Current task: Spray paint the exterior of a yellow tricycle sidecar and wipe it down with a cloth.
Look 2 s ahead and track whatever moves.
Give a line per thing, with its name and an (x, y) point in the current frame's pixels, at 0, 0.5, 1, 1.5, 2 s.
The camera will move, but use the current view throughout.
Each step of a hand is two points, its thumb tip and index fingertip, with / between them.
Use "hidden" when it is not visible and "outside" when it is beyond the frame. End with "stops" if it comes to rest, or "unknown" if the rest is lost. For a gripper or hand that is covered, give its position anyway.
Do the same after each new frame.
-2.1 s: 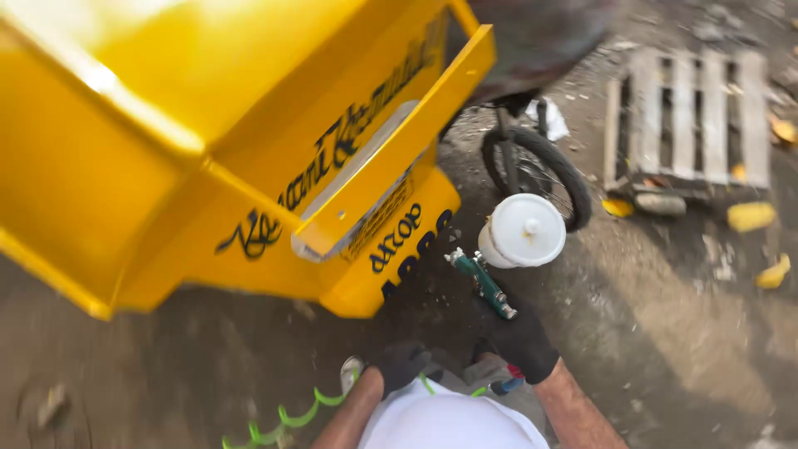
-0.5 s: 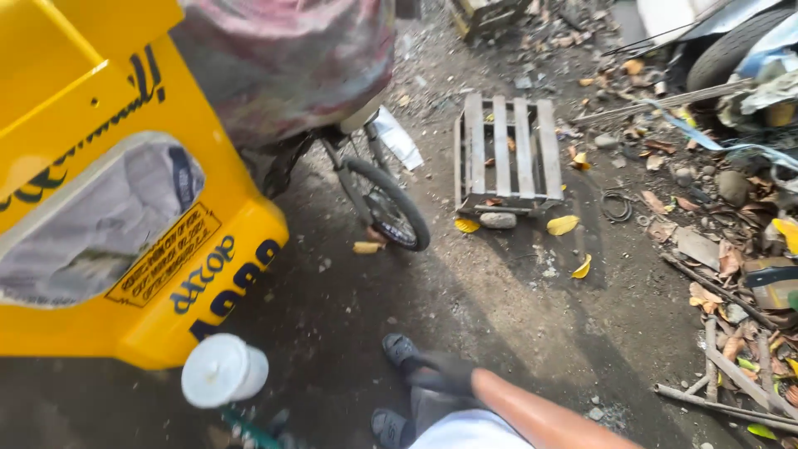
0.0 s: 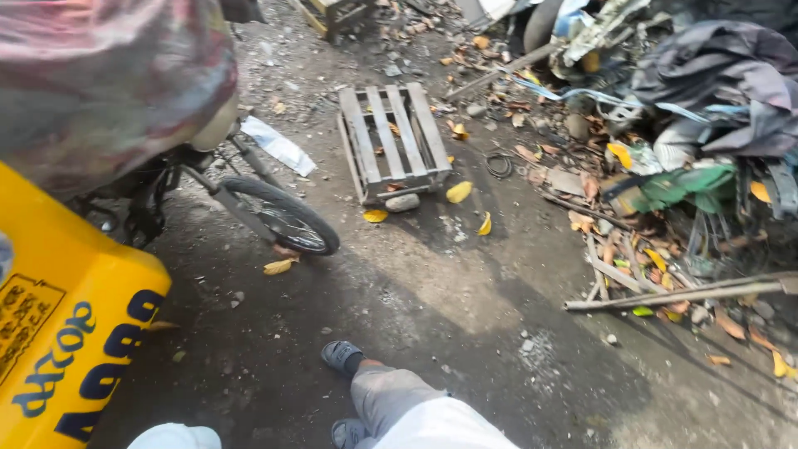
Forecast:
white wiping cloth: hidden (538, 411) (329, 399) outside outside
right hand: outside/(513, 437) (558, 413)/(540, 409) (338, 410)/(342, 402) outside outside

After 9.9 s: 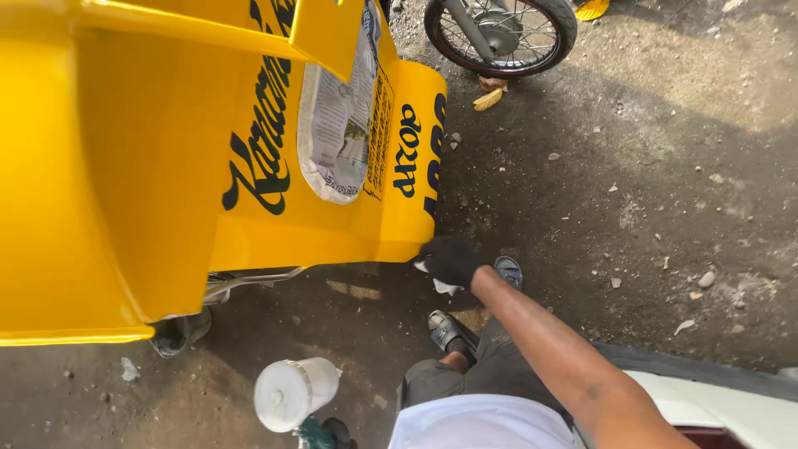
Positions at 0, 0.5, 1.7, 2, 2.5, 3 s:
green spray gun with white cup: hidden hidden (474, 335) (477, 335) (480, 318) (437, 326)
white wiping cloth: (436, 278) (410, 348) hidden hidden hidden (499, 376)
right hand: (424, 262)/(420, 256) (395, 360)/(404, 341) (440, 374)/(447, 358) (442, 378)/(448, 357) (443, 368)/(448, 349) (476, 362)/(482, 335)

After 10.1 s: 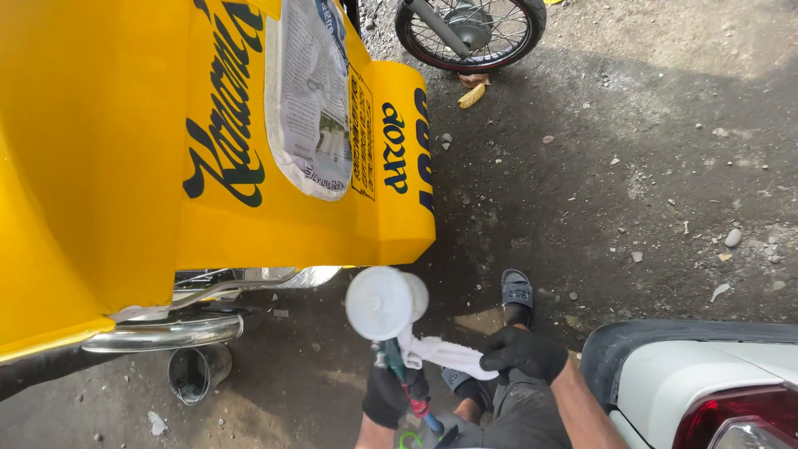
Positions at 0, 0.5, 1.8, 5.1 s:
green spray gun with white cup: (390, 331) (393, 337) (339, 368) (378, 369)
white wiping cloth: (449, 357) (446, 324) (475, 211) hidden
left hand: (407, 351)/(412, 344) (395, 343)/(424, 341) (352, 375)/(386, 369) (376, 408)/(405, 412)
right hand: (487, 367)/(481, 364) (459, 279)/(447, 279) (435, 232)/(430, 229) (407, 401)/(397, 393)

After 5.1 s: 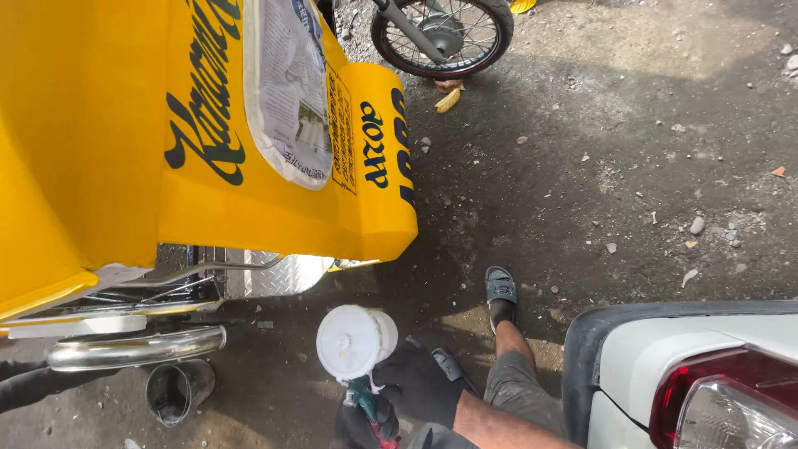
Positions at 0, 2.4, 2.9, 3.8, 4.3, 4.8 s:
green spray gun with white cup: (358, 364) (432, 359) (539, 168) (425, 64) (436, 138) outside
white wiping cloth: hidden hidden hidden (480, 385) (551, 277) (579, 240)
green coiled air hose: hidden outside (534, 364) (386, 301) (450, 291) (463, 256)
right hand: (387, 389)/(376, 381) (436, 409)/(430, 391) (511, 221)/(513, 207) (464, 90)/(455, 85) (487, 142)/(465, 139) (448, 19)/(437, 16)

